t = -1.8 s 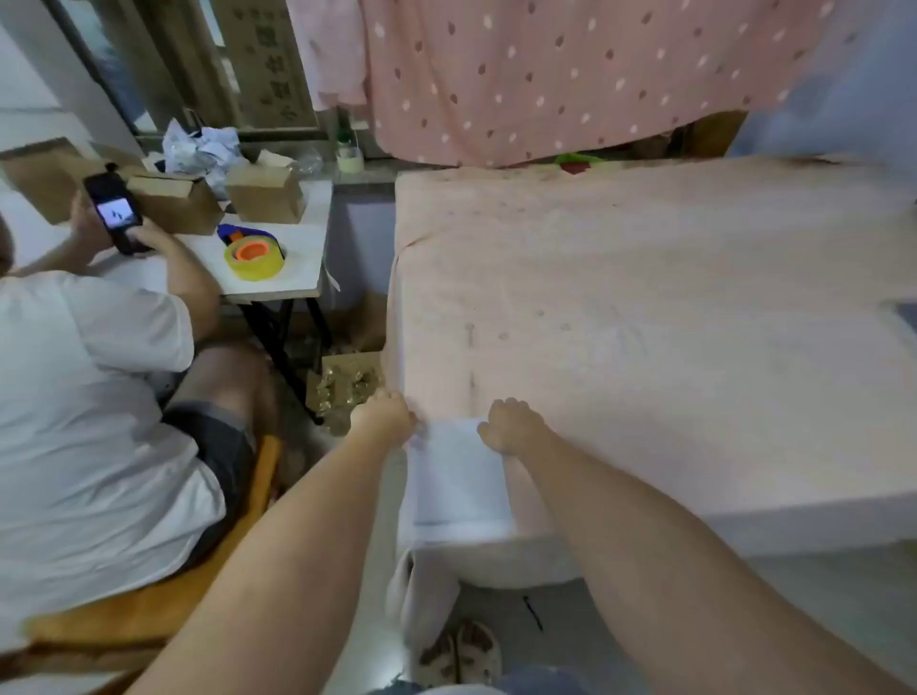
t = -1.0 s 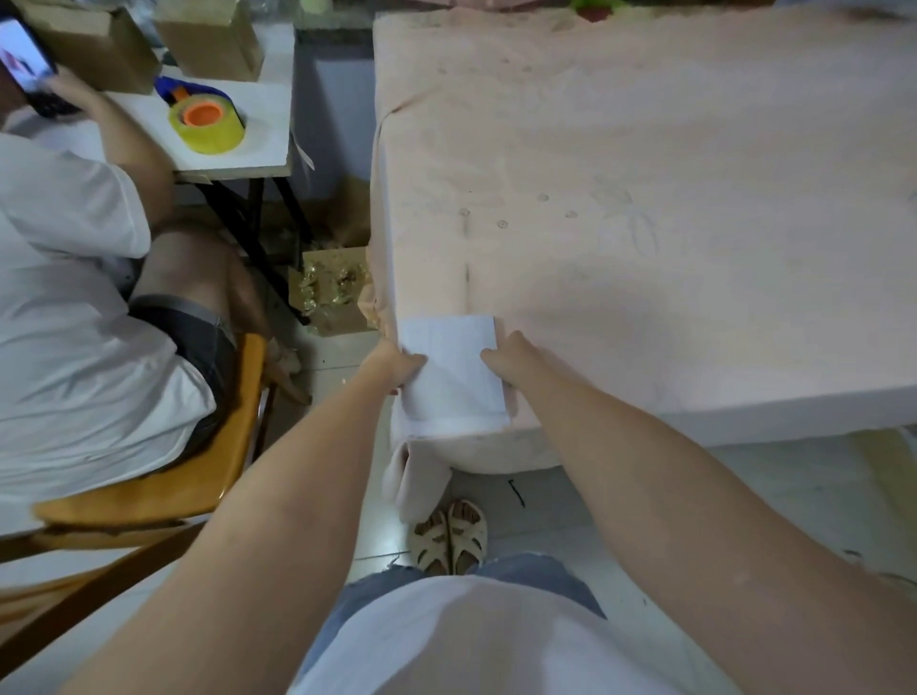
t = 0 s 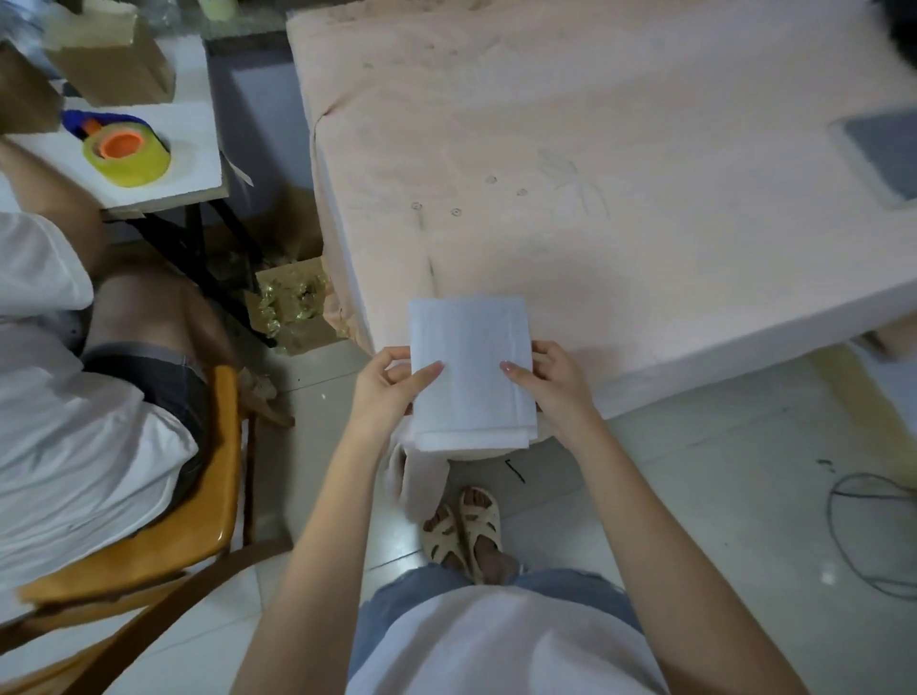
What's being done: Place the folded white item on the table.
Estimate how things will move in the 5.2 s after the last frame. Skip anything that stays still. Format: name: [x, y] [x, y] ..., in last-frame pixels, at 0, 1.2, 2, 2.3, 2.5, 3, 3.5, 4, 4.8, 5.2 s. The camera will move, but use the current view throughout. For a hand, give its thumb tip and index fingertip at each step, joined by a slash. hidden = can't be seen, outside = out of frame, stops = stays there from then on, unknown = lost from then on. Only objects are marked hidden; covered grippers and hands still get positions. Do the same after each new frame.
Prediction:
folded white sheet: [471, 373] [851, 361] outside outside outside outside outside [905, 177] [827, 165] [817, 172]
left hand: [441, 366]/[424, 357] [840, 336]/[823, 323] outside outside outside outside outside [892, 174]/[879, 168] [810, 170]/[787, 156] [798, 176]/[770, 166]
right hand: [501, 361]/[518, 348] [895, 375]/[889, 367] outside outside outside outside outside outside [860, 168]/[848, 149] [850, 169]/[843, 155]

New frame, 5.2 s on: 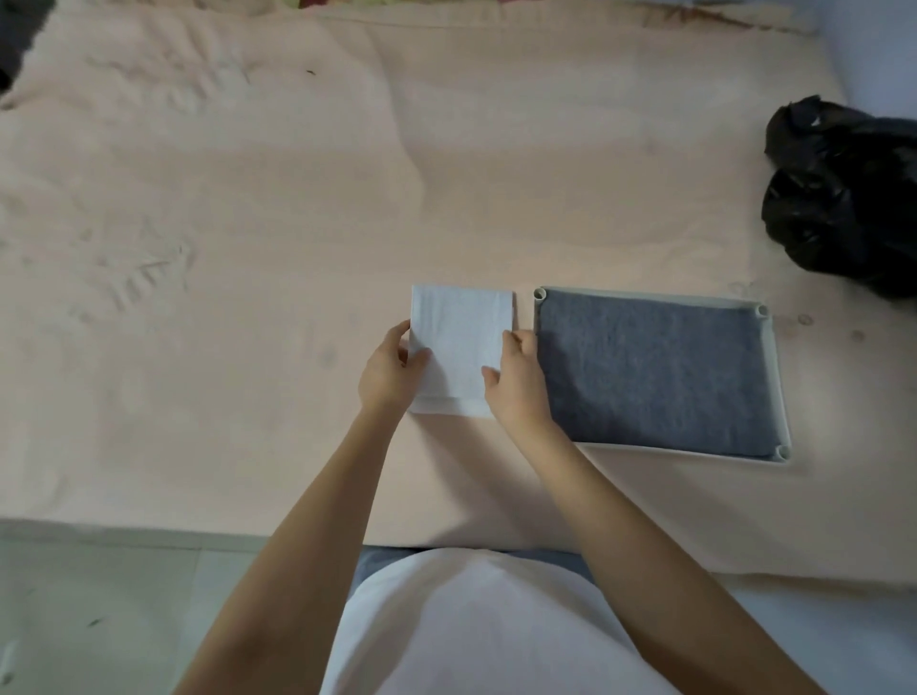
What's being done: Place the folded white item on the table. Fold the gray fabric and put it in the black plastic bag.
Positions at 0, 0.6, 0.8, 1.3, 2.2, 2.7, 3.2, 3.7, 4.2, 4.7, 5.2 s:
gray fabric with white backing: [658, 374] [658, 374] [658, 374] [658, 374] [658, 374] [658, 374] [658, 374] [658, 374] [658, 374] [623, 368] [624, 370]
left hand: [423, 349]/[409, 321] [452, 329]/[444, 292] [451, 326]/[443, 297] [423, 324]/[412, 289] [433, 377]/[428, 335] [516, 406]/[529, 366] [589, 409]/[572, 365] [578, 404]/[550, 369] [682, 388]/[676, 371] [742, 344]/[729, 320] [756, 353]/[726, 321]
right hand: [488, 366]/[502, 341] [460, 320]/[479, 284] [463, 321]/[482, 286] [467, 326]/[482, 290] [485, 386]/[497, 352] [620, 441]/[651, 411] [753, 428]/[787, 398] [748, 410]/[792, 380] [762, 427]/[767, 417] [756, 435]/[762, 436] [754, 434]/[756, 432]

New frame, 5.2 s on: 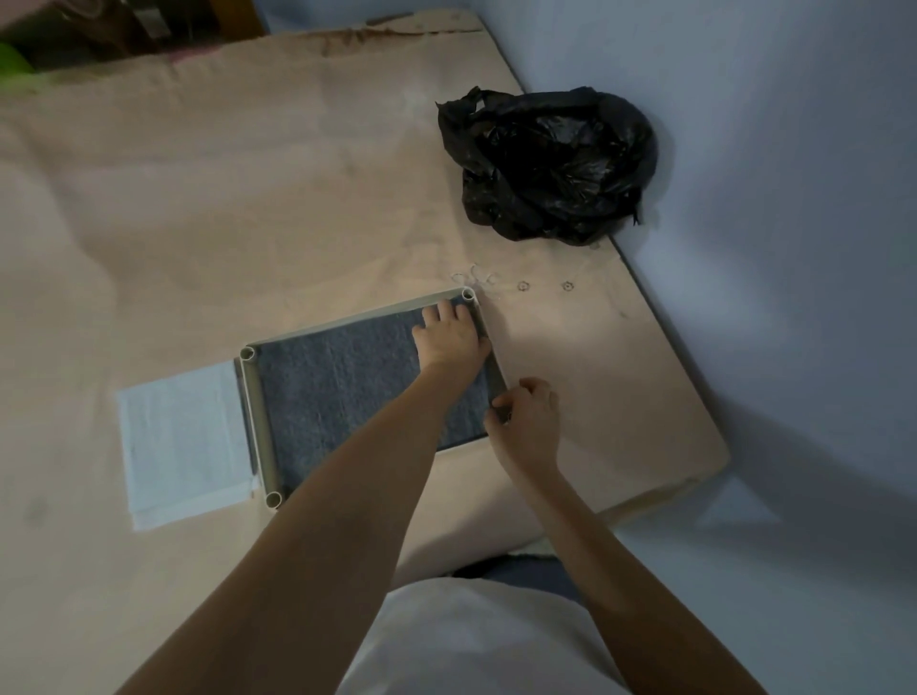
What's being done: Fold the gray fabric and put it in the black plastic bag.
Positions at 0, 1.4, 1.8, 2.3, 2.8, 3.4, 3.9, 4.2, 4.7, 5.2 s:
gray fabric with white backing: [372, 394] [355, 399] [356, 402] [347, 401] [346, 402] [342, 398] [346, 399] [358, 391] stops
left hand: [484, 333]/[454, 312] [352, 364]/[354, 354] [353, 369]/[329, 360] [382, 368]/[359, 337] [376, 367]/[353, 338] [400, 420]/[373, 371] [393, 439]/[376, 375] [404, 432]/[391, 369] [385, 473]/[410, 437] [332, 419]/[345, 390]
right hand: [496, 411]/[499, 408] [386, 450]/[391, 415] [390, 445]/[380, 418] [382, 362]/[382, 320] [385, 360]/[383, 322] [400, 414]/[392, 365] [409, 433]/[395, 368] [425, 422]/[406, 368] [448, 454]/[419, 439] [405, 431]/[402, 425]

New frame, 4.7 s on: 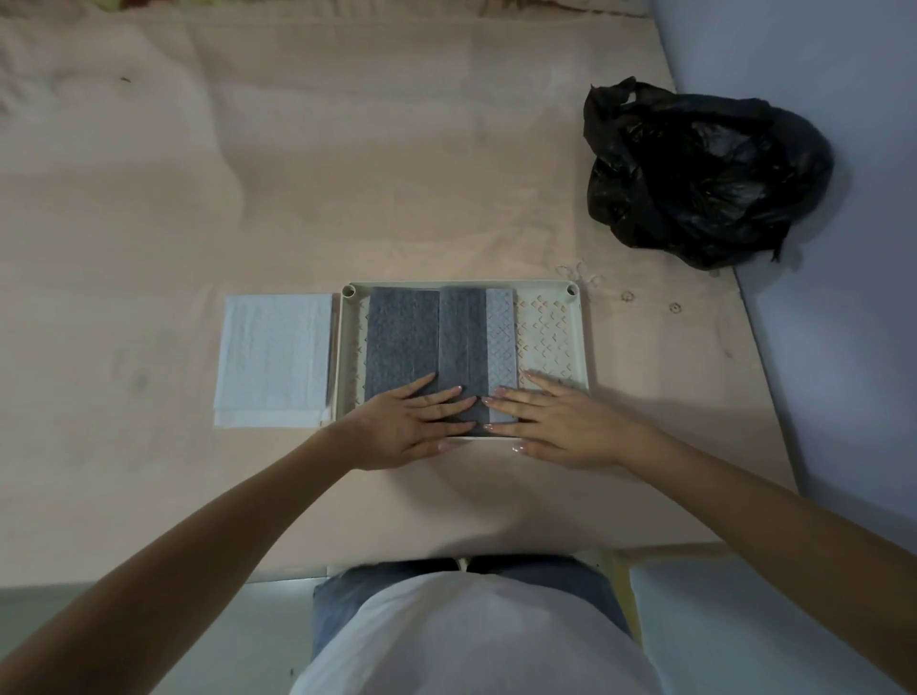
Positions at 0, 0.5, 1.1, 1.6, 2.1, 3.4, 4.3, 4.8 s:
gray fabric with white backing: [441, 360] [441, 361] [439, 366] [441, 366] [452, 364] [488, 366] [466, 363] [469, 364]
left hand: [448, 443]/[478, 415] [413, 377]/[430, 353] [374, 310]/[358, 291] [387, 312]/[381, 312] [406, 303]/[403, 309] [517, 299]/[509, 314] [464, 361]/[454, 315] [462, 360]/[453, 321]
right hand: [513, 442]/[485, 420] [479, 408]/[476, 402] [368, 398]/[380, 420] [372, 409]/[376, 422] [382, 402]/[398, 427] [517, 412]/[535, 406] [484, 381]/[493, 347] [465, 344]/[475, 300]

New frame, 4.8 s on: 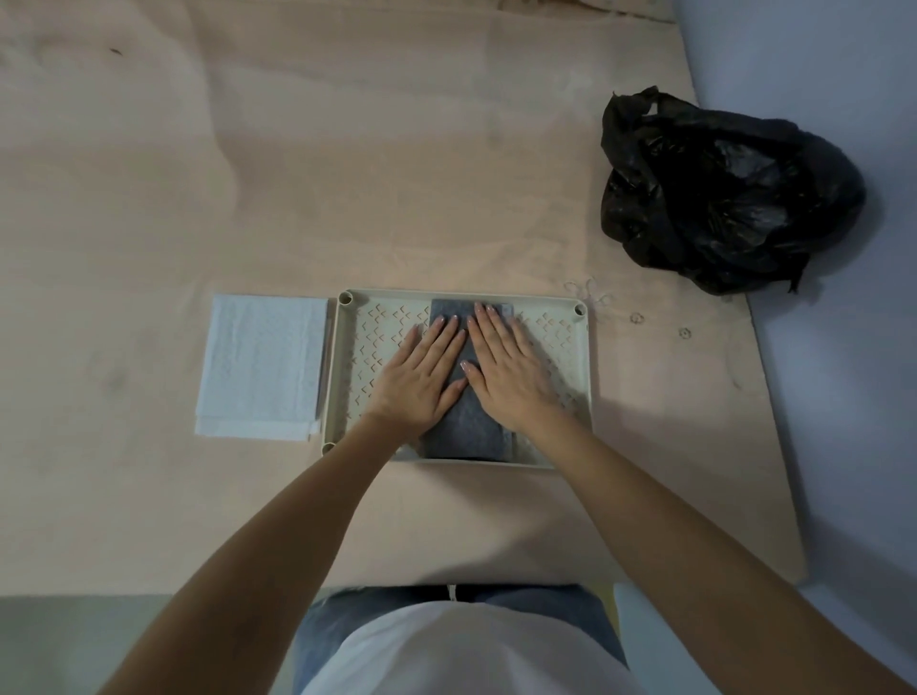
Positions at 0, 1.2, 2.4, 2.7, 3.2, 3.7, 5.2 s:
left hand: [462, 377]/[454, 333] [465, 362]/[448, 310] [439, 456]/[455, 398] [420, 463]/[454, 426] [409, 393]/[421, 367] [436, 364]/[422, 355] [431, 367]/[424, 350]
right hand: [466, 360]/[479, 313] [492, 359]/[506, 309] [480, 456]/[460, 410] [489, 469]/[461, 440] [517, 379]/[512, 379] [482, 365]/[497, 365] [484, 363]/[483, 361]

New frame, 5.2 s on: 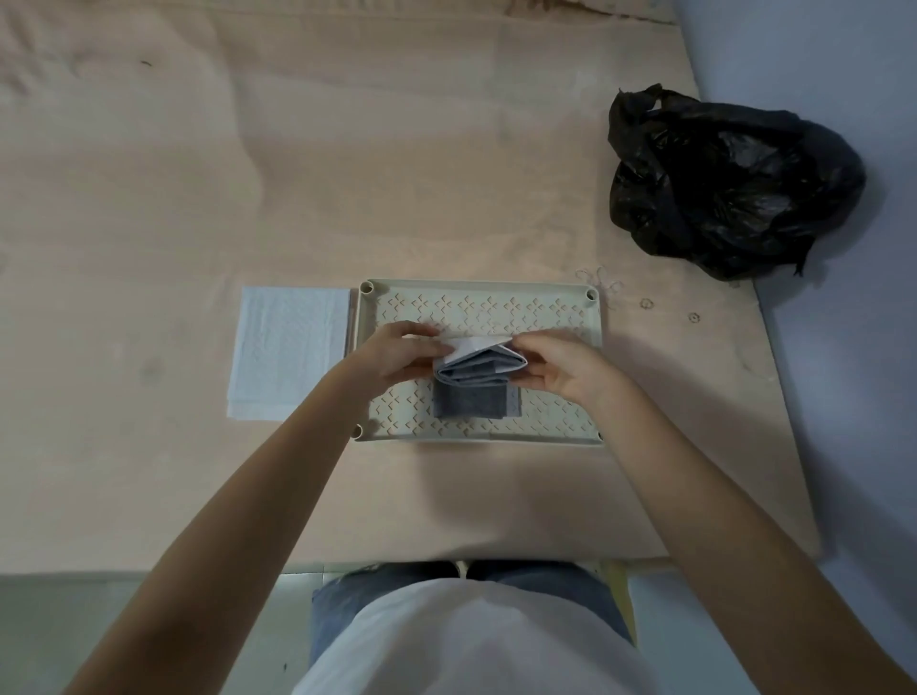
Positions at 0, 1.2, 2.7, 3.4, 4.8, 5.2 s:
gray fabric with white backing: [477, 373] [480, 379] [471, 350] stops
left hand: [451, 351]/[442, 336] [484, 392]/[481, 340] [472, 355]/[458, 314] [468, 354]/[458, 315] [459, 376]/[449, 323] [455, 339]/[434, 342]
right hand: [501, 347]/[500, 346] [492, 405]/[517, 344] [476, 370]/[486, 320] [467, 382]/[472, 334] [485, 405]/[475, 362] [486, 408]/[476, 364]

